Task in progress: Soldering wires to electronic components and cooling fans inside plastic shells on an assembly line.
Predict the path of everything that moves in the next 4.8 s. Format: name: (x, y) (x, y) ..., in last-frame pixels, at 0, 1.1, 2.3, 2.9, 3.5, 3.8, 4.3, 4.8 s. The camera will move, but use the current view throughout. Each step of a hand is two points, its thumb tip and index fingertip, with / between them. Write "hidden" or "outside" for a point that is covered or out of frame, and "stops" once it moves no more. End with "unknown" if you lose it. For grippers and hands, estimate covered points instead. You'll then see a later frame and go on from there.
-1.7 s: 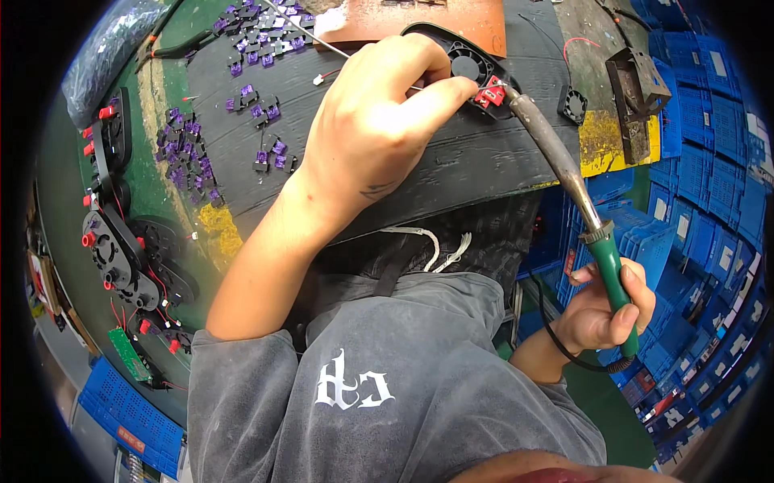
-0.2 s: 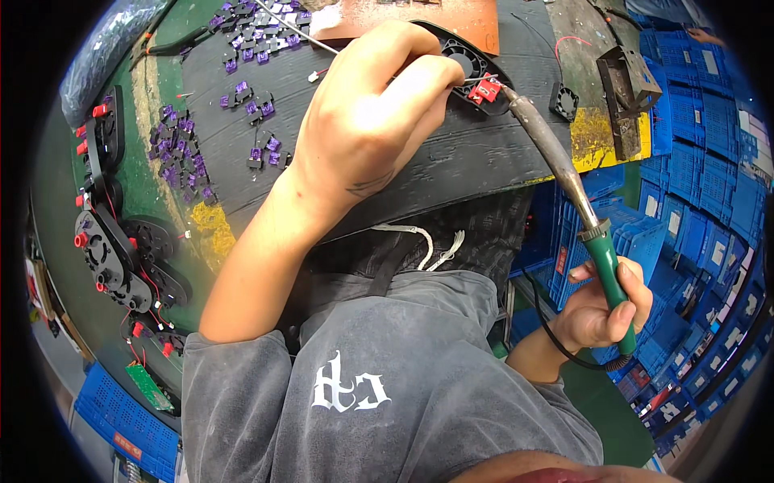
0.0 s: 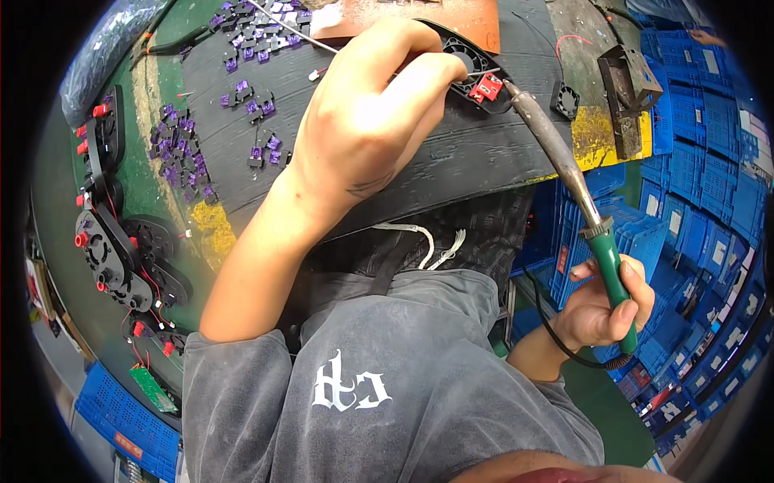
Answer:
silver solder wire: (312, 40) (308, 37) (322, 41) (323, 41) (329, 41) (326, 42) (326, 42) (312, 40)
left hand: (435, 83)/(457, 70) (429, 78)/(451, 67) (441, 101)/(452, 81) (439, 99)/(449, 80) (442, 101)/(454, 81) (441, 102)/(453, 83) (439, 96)/(452, 76) (432, 85)/(449, 71)

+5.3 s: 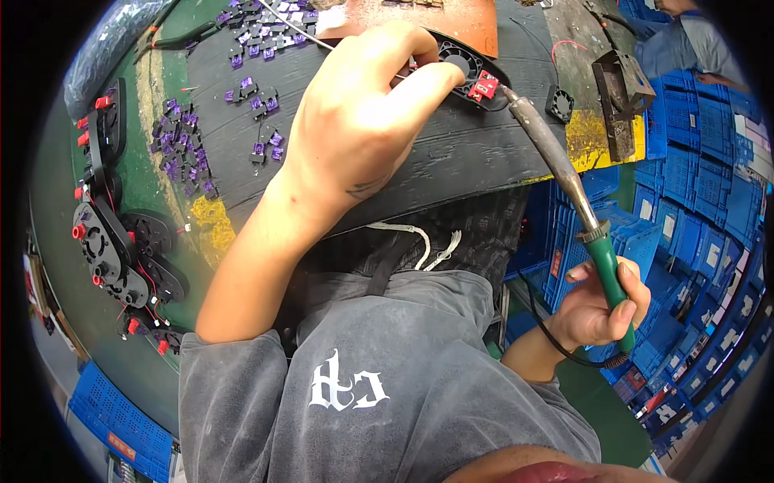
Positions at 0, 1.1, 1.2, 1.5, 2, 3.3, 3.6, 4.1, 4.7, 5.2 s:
silver solder wire: (310, 37) (316, 41) (316, 41) (321, 42) (322, 41) (322, 43) (320, 42) (330, 42) (336, 40) (319, 39)

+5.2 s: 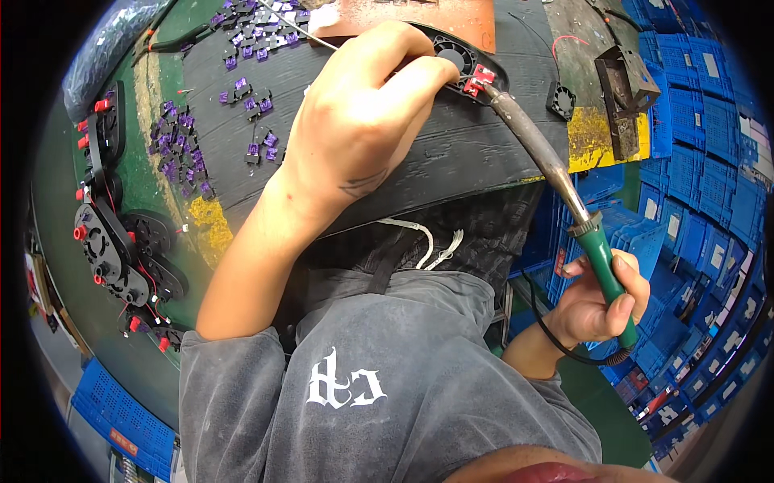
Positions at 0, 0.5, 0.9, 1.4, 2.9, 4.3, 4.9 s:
green-handled soldering iron: (574, 202) (594, 201) (604, 193) (597, 189) (598, 196) (583, 190) (583, 136)
silver solder wire: (312, 37) (223, 48) (233, 61) stops
black plastic shell with fan and red board: (450, 59) (459, 62) (449, 70) (440, 78) (59, 308) hidden hidden
left hand: (428, 81)/(449, 68) (395, 67)/(428, 29) (401, 92)/(459, 34) (399, 94)/(439, 43) (93, 336)/(64, 296) unknown
right hand: (632, 308)/(619, 257) (646, 292)/(636, 244) (652, 274)/(641, 229) (649, 274)/(639, 231) (635, 263)/(625, 229) (631, 251)/(617, 221) (632, 219)/(616, 183)

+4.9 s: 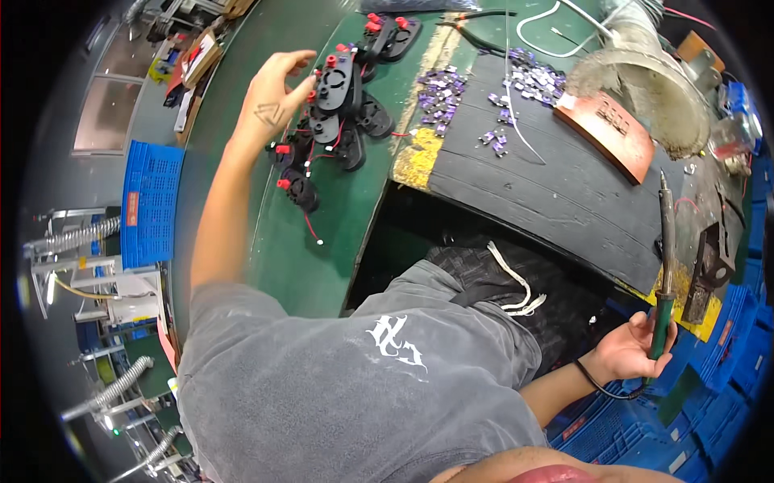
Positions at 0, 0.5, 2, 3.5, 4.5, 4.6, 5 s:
green-handled soldering iron: (666, 275) (682, 241) (688, 286) (657, 296) (654, 271) stops
silver solder wire: (509, 103) (509, 103) (509, 103) (532, 78) (529, 87) stops
black plastic shell with fan and red board: (335, 82) (333, 80) (599, 143) stops
left hand: (316, 77)/(315, 53) (345, 85)/(317, 59) (587, 161)/(604, 150) (590, 154)/(597, 149) stops
right hand: (671, 360)/(673, 321) (694, 323)/(693, 287) (684, 356)/(687, 327) (674, 379)/(673, 343) (684, 348)/(674, 312) stops

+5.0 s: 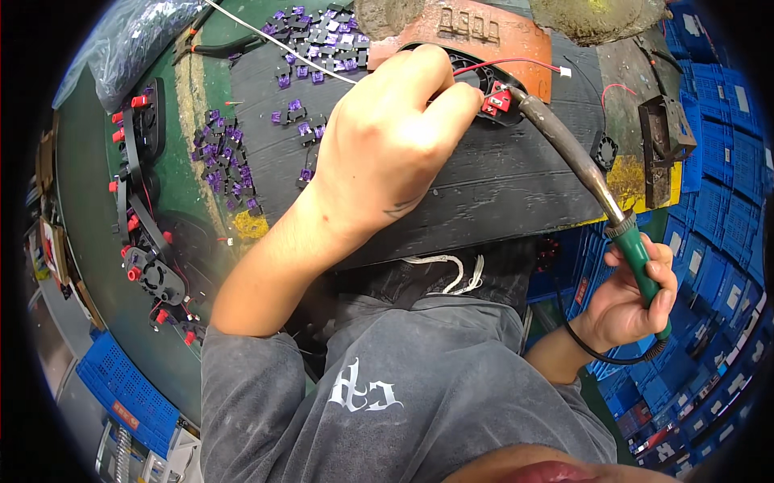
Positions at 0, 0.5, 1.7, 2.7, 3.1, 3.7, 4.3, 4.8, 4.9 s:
silver solder wire: (317, 66) (318, 68) (313, 77) (331, 75) (332, 75) (322, 74) (316, 76) (296, 79) (303, 72)
left hand: (456, 105)/(463, 96) (462, 103)/(468, 94) (463, 110)/(470, 98) (460, 116)/(478, 101) (460, 114)/(475, 101) (455, 105)/(469, 94) (454, 104)/(462, 94) (464, 102)/(472, 92) (450, 90)/(469, 69)
right hand: (668, 300)/(648, 262) (670, 309)/(654, 271) (672, 303)/(651, 267) (669, 316)/(648, 280) stops

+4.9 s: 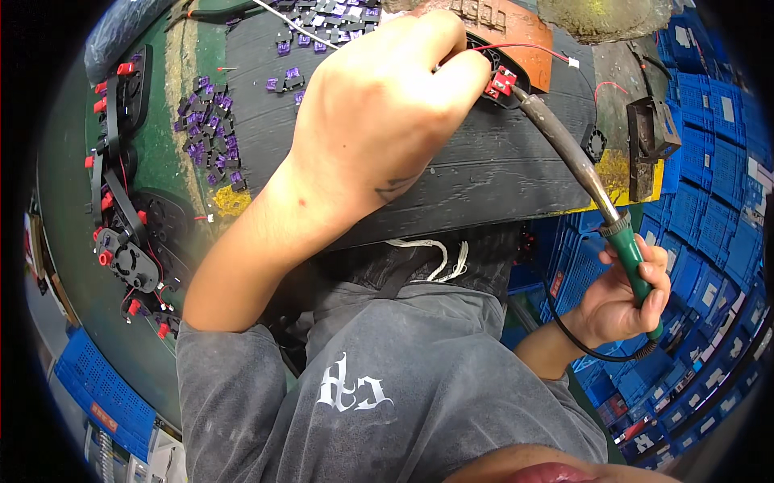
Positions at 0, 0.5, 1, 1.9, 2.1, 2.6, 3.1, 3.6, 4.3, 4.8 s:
silver solder wire: (310, 35) (302, 35) (306, 38) (330, 38) (332, 40) (328, 39) (331, 30) (337, 32) (341, 34) (328, 31)
left hand: (457, 69)/(478, 50) (482, 70)/(498, 65) (484, 60)/(499, 54) (463, 93)/(471, 82) (465, 95)/(468, 85) (457, 92)/(461, 82) (451, 94)/(475, 80) (453, 93)/(475, 75) (458, 95)/(472, 77) (456, 85)/(462, 72)

